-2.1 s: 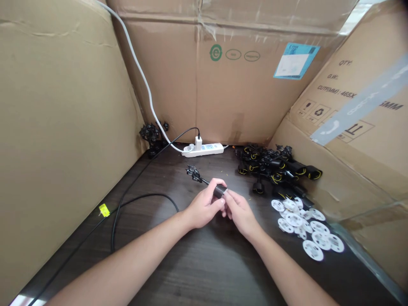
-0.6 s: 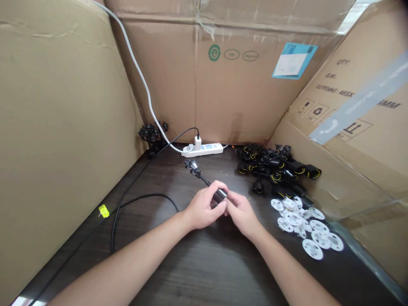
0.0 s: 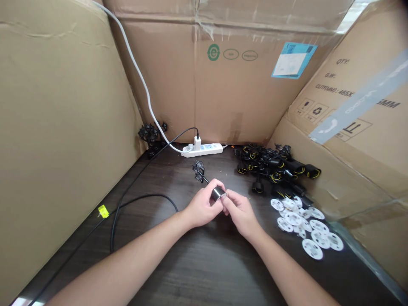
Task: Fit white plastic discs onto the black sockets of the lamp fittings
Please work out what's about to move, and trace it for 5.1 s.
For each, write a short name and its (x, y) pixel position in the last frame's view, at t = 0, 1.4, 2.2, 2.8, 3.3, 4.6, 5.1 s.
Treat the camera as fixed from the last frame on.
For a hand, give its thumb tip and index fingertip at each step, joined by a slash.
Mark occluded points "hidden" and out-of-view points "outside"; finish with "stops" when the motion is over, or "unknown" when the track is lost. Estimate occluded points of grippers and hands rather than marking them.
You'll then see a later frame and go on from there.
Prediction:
black lamp fitting: (209, 183) (212, 187) (225, 180) (235, 186) (240, 184) (242, 187) (243, 187)
white plastic disc: (222, 196) (221, 202) (221, 202) (227, 198) (227, 187) stops
left hand: (225, 201)/(224, 195) (220, 209)/(223, 200) (219, 202)/(228, 187) (223, 197)/(224, 193) (223, 197)/(228, 191) (225, 195)/(230, 194) (225, 196)/(228, 194)
right hand: (219, 195)/(226, 210) (220, 203)/(228, 209) (226, 190)/(224, 204) (231, 186)/(223, 200) (235, 185)/(232, 191) (231, 184)/(226, 196) (230, 185)/(224, 192)

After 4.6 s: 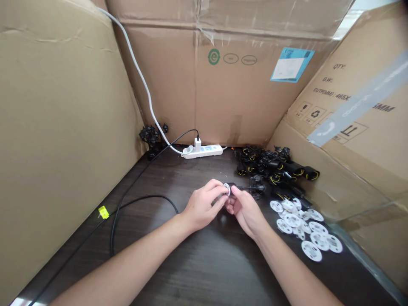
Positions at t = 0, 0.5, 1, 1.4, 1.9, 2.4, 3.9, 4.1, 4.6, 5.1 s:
white plastic disc: (226, 190) (225, 190) (226, 192) (226, 193) (227, 192) (223, 198) (223, 202) (221, 199) stops
left hand: (225, 197)/(230, 195) (224, 197)/(228, 195) (224, 198)/(228, 199) (223, 197)/(227, 202) (222, 197)/(225, 196) (222, 199)/(216, 196) (224, 203)/(221, 210) (225, 200)/(217, 205) (227, 198)/(225, 203) (227, 196)/(218, 202)
right hand: (231, 186)/(226, 197) (229, 187)/(224, 194) (230, 187)/(226, 197) (230, 188)/(226, 198) (231, 188)/(225, 194) (226, 193)/(224, 202) (224, 194)/(224, 214) (223, 197)/(222, 205) (223, 194)/(218, 199) (224, 192)/(220, 195)

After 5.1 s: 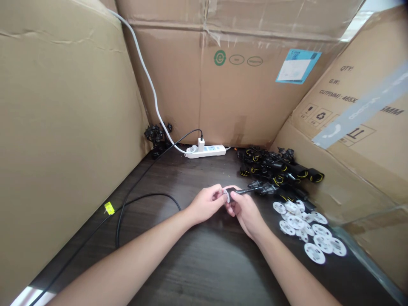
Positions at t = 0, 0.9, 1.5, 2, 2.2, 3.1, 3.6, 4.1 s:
black lamp fitting: (241, 192) (227, 180) stops
white plastic disc: (226, 196) (210, 176) (208, 177) (209, 175) (210, 175) hidden hidden (210, 175)
left hand: (231, 195)/(222, 201) (213, 171)/(209, 178) (213, 170)/(211, 178) (213, 173)/(209, 179) stops
right hand: (228, 191)/(224, 194) (212, 178)/(211, 170) (209, 180)/(208, 174) (209, 180)/(212, 172) stops

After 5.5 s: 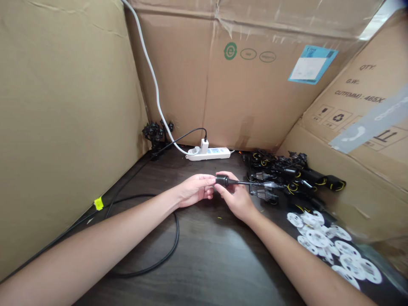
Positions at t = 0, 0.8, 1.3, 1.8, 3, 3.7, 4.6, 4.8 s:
black lamp fitting: (237, 182) (236, 182) (237, 180) (234, 178) (233, 176) (235, 177) (227, 178) (231, 176)
white plastic disc: (215, 180) (215, 181) (220, 179) (226, 180) (220, 183) (221, 183) (220, 188) (221, 188)
left hand: (220, 180)/(216, 186) (220, 179)/(216, 184) (224, 188)/(223, 181) (221, 186)/(220, 183) (218, 184)/(216, 189) (219, 185)/(218, 188) (221, 186)/(219, 183) (219, 186)/(216, 184)
right hand: (216, 185)/(216, 177) (216, 183)/(216, 181) (225, 174)/(223, 195) (230, 171)/(226, 189) (221, 175)/(219, 195) (223, 175)/(220, 194) (225, 173)/(220, 198) (224, 174)/(221, 194)

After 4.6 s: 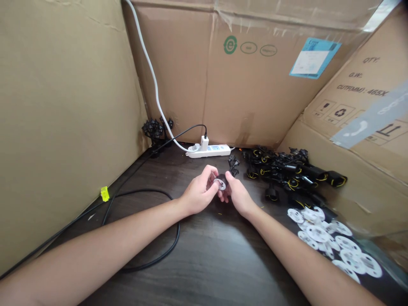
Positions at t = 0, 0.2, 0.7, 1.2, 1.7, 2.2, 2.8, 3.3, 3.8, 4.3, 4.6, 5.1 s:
black lamp fitting: (228, 174) (231, 172) (236, 173) stops
white plastic disc: (220, 184) (221, 184) (223, 175) (220, 176) (220, 174) (218, 175) (217, 176) (217, 177) (217, 178) (217, 179) (222, 177) (220, 180)
left hand: (221, 183)/(219, 180) (219, 182)/(216, 181) (221, 184)/(225, 176) (222, 183)/(221, 180) (222, 178)/(220, 176) (222, 176)/(218, 177) (221, 174)/(217, 178) (219, 171)/(215, 181) (220, 171)/(213, 181) (220, 172)/(213, 180) (221, 177)/(219, 179) (218, 178)/(217, 180)
right hand: (225, 170)/(220, 194) (224, 170)/(221, 190) (230, 165)/(220, 179) (225, 169)/(219, 183) (223, 171)/(220, 180) (220, 173)/(217, 183) (220, 173)/(217, 182) (220, 172)/(217, 185) (219, 175)/(219, 187) (219, 174)/(221, 186) (226, 170)/(223, 184) (222, 172)/(221, 189)

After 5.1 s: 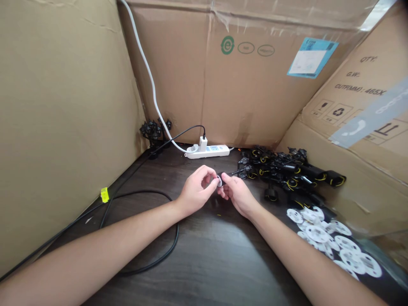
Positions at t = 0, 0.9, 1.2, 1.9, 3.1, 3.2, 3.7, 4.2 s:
white plastic disc: (219, 181) (216, 181) (214, 182) (219, 180) (225, 196) (225, 195) (221, 191) (218, 189)
left hand: (217, 179)/(215, 181) (216, 180)/(213, 179) (215, 181)/(214, 176) (216, 178)/(213, 179) (221, 200)/(231, 189) (221, 200)/(231, 190) (219, 195)/(229, 183) (220, 191)/(223, 181)
right hand: (221, 173)/(220, 190) (218, 174)/(218, 187) (216, 176)/(216, 186) (221, 171)/(219, 190) (219, 183)/(225, 201) (219, 183)/(225, 202) (218, 177)/(221, 198) (216, 177)/(220, 195)

